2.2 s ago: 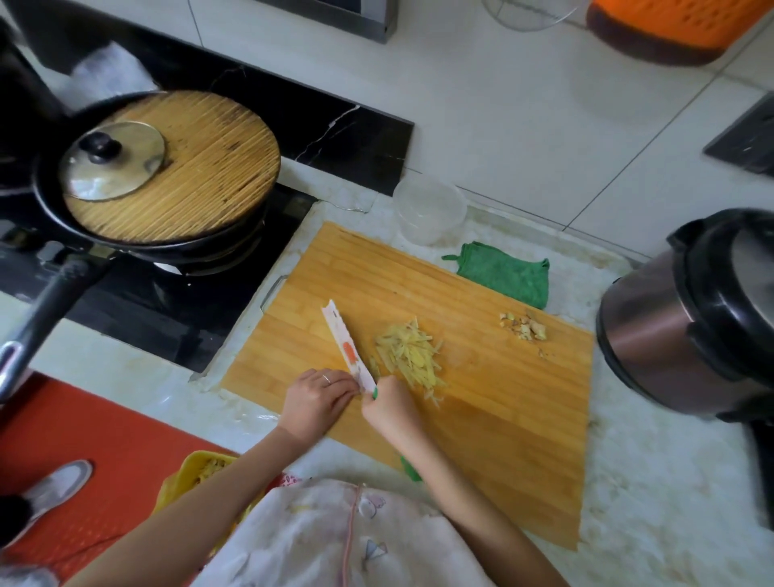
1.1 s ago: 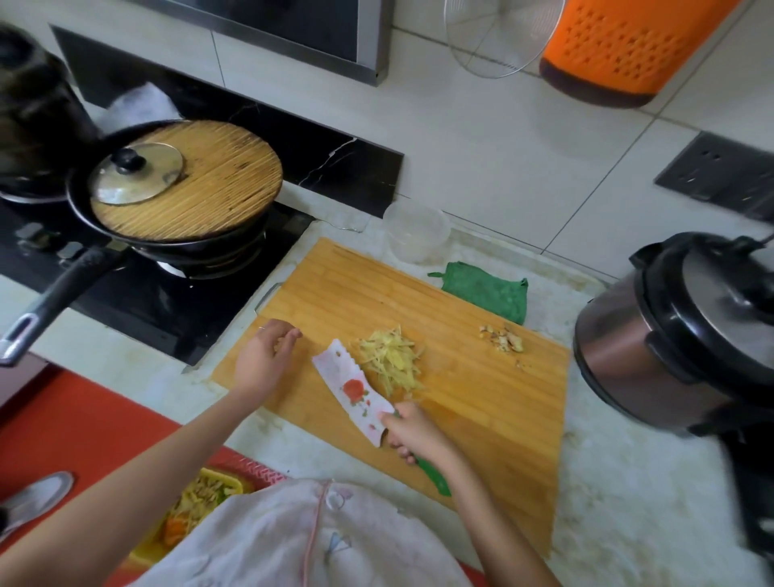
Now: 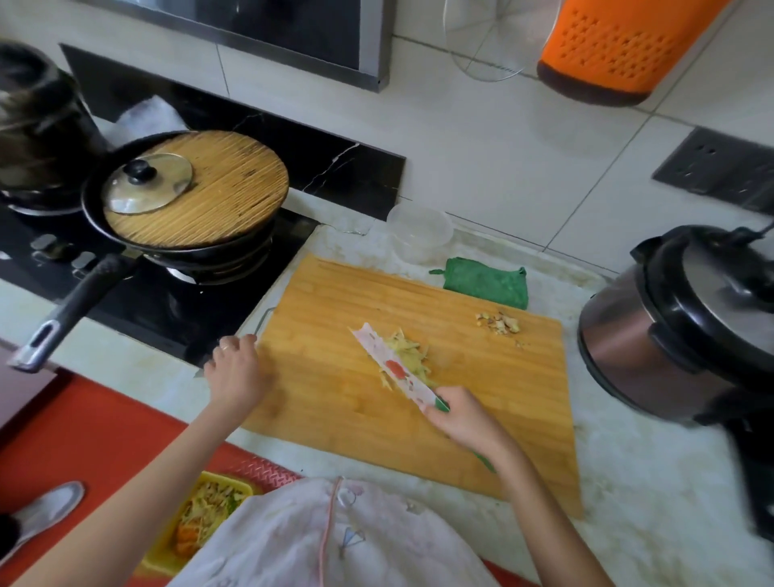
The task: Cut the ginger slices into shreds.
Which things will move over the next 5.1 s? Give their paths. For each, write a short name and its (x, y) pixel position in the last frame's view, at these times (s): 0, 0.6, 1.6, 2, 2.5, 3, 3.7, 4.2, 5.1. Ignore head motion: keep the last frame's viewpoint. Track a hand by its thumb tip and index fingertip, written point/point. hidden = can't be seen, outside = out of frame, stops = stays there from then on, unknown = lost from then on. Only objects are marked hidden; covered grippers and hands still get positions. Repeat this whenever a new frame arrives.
floral cleaver with green handle: (408, 380) (489, 392) (561, 376) (565, 380) (571, 366) (543, 359) (559, 379) (557, 375) (554, 398)
left hand: (261, 375)/(246, 342) (452, 404)/(464, 360) (451, 413)/(475, 380) (409, 368)/(419, 352) (426, 362)/(442, 338) (428, 330)/(458, 355) (439, 363)/(448, 338) (399, 375)/(406, 363) (422, 338)/(426, 342)
right hand: (422, 403)/(417, 412) (492, 438)/(472, 386) (497, 393)/(508, 407) (500, 402)/(506, 410) (509, 400)/(521, 414) (486, 389)/(494, 398) (492, 413)/(502, 419) (510, 414)/(502, 415) (492, 333)/(502, 309)

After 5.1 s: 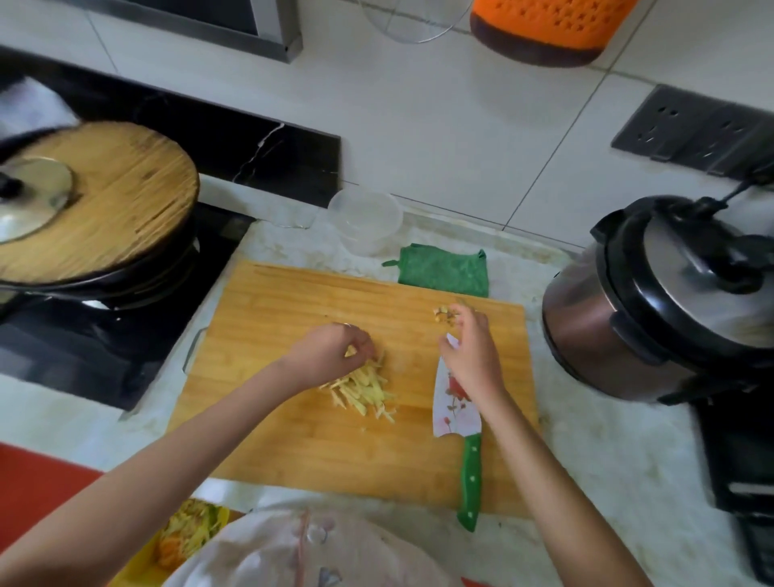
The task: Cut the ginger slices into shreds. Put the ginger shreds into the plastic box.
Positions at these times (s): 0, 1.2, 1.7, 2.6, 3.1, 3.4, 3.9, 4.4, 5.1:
clear round plastic box: (365, 221) (517, 67) outside (596, 34) (552, 126) (540, 148) (498, 177) (342, 297) (314, 283)
clear round plastic lid: (365, 211) (496, 35) outside outside (532, 59) (519, 75) (358, 112) (239, 328) (235, 341)
left hand: (365, 354)/(371, 355) (465, 62)/(471, 47) outside outside/(475, 43) (487, 102)/(451, 148) (458, 121)/(459, 139) (253, 90)/(296, 103) (192, 333)/(212, 333) (277, 372)/(269, 361)
right hand: (442, 339)/(451, 310) (497, 70)/outside (542, 7)/outside (516, 112)/outside (484, 202)/outside (466, 212)/outside (449, 247)/(566, 116) (325, 307)/(379, 264) (356, 330)/(378, 294)

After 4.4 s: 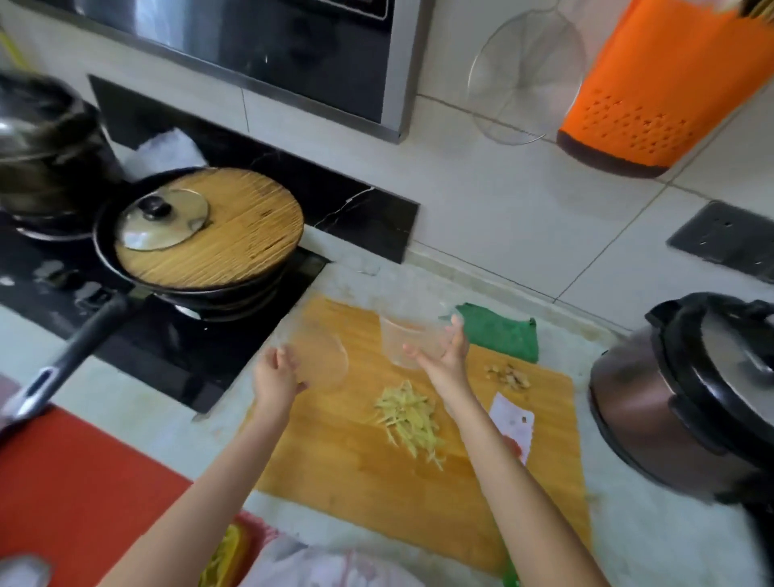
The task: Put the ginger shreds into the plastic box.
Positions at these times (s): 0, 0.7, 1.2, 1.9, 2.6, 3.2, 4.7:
floral cleaver with green handle: (514, 436) (514, 436) (502, 461) (450, 449) (462, 444) (451, 331) (435, 325)
clear round plastic box: (414, 340) (388, 321) stops
pile of ginger shreds: (409, 419) (409, 419) (409, 419) (427, 423) (451, 419) (438, 313) (397, 328)
left hand: (280, 352)/(293, 355) (347, 400)/(339, 390) (402, 406)/(398, 385) (428, 406)/(422, 384) (466, 423)/(452, 404) (453, 315)/(438, 300) (407, 316)/(410, 312)
right hand: (399, 347)/(447, 316) (417, 374)/(440, 343) (506, 495)/(531, 477) (454, 479)/(474, 452) (459, 472)/(473, 436) (448, 359)/(461, 321) (426, 349)/(445, 326)

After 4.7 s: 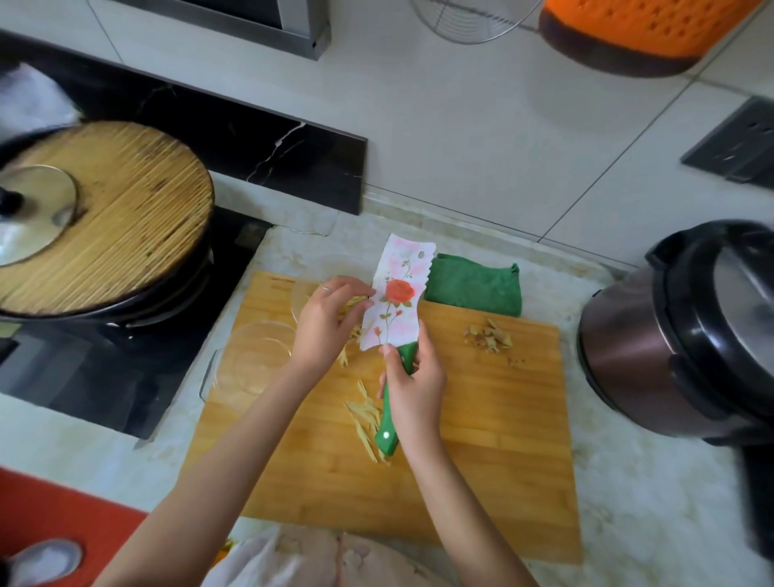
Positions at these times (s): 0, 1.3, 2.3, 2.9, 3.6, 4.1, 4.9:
floral cleaver with green handle: (398, 310) (430, 317) (462, 412) (417, 454) (419, 446) (418, 447) (431, 438)
small bunch of ginger shreds: (366, 424) (366, 424) (366, 424) (381, 428) (375, 440) (375, 440) (421, 420)
left hand: (362, 301)/(367, 294) (315, 339)/(319, 338) (349, 424)/(373, 403) (381, 448)/(367, 398) (313, 393)/(321, 356) (356, 426)/(338, 387) (425, 419)/(415, 375)
right hand: (387, 344)/(410, 311) (424, 343)/(440, 320) (459, 446)/(478, 413) (423, 487)/(435, 454) (430, 475)/(437, 447) (429, 470)/(434, 443) (424, 475)/(433, 454)

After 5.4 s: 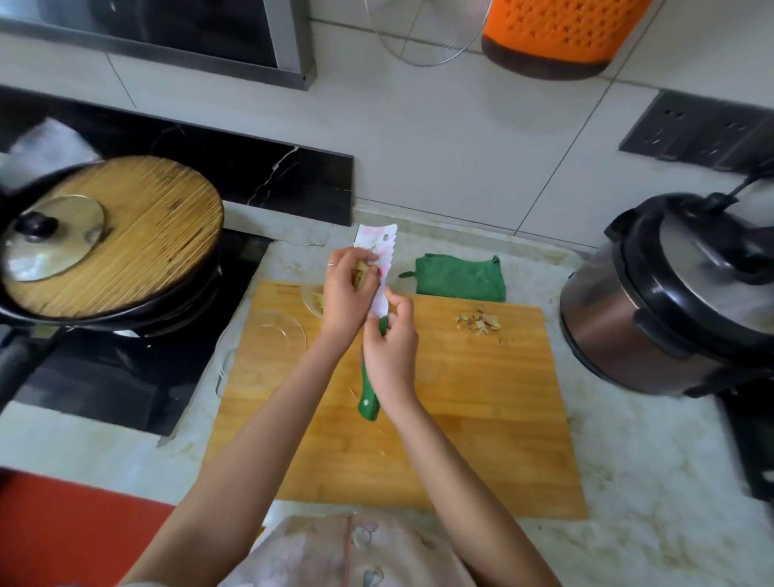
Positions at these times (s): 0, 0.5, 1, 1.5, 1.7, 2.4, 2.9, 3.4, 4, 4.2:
floral cleaver with green handle: (377, 284) (383, 295) (408, 290) (429, 389) (397, 409) (419, 441) (414, 446) (411, 429) (392, 447) (372, 455)
left hand: (369, 272)/(373, 263) (337, 284)/(344, 281) (341, 279)/(348, 278) (322, 383)/(336, 374) (306, 391)/(321, 378) (387, 422)/(369, 391) (381, 421)/(383, 382) (326, 437)/(337, 397) (339, 467)/(313, 418) (305, 469)/(273, 425)
right hand: (374, 313)/(381, 293) (389, 312)/(396, 290) (418, 315)/(424, 289) (446, 404)/(446, 387) (425, 419)/(418, 402) (432, 463)/(436, 452) (425, 467)/(432, 462) (427, 446)/(430, 433) (413, 461)/(411, 451) (393, 467)/(393, 456)

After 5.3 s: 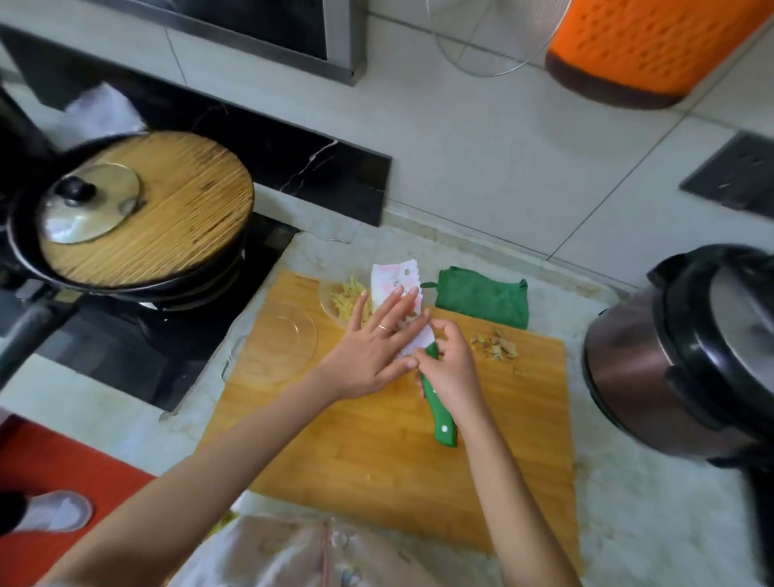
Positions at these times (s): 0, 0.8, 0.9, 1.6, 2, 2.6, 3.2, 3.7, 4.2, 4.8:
floral cleaver with green handle: (411, 322) (421, 320) (421, 319) (438, 320) (433, 326) (473, 370) (430, 388) (376, 332) (393, 357) (437, 384)
left hand: (417, 356)/(424, 309) (357, 299)/(368, 274) (354, 314)/(400, 293) (313, 291)/(314, 249) (416, 331)/(428, 306) (366, 325)/(353, 315) (431, 423)/(455, 397) (367, 335)/(386, 306) (358, 285)/(344, 286) (269, 357)/(254, 329)
right hand: (415, 352)/(421, 325) (428, 345)/(439, 315) (427, 343)/(439, 313) (475, 398)/(441, 354) (474, 393)/(433, 352) (493, 447)/(475, 398) (474, 450)/(427, 419) (428, 350)/(380, 344) (453, 379)/(414, 365) (445, 420)/(449, 412)

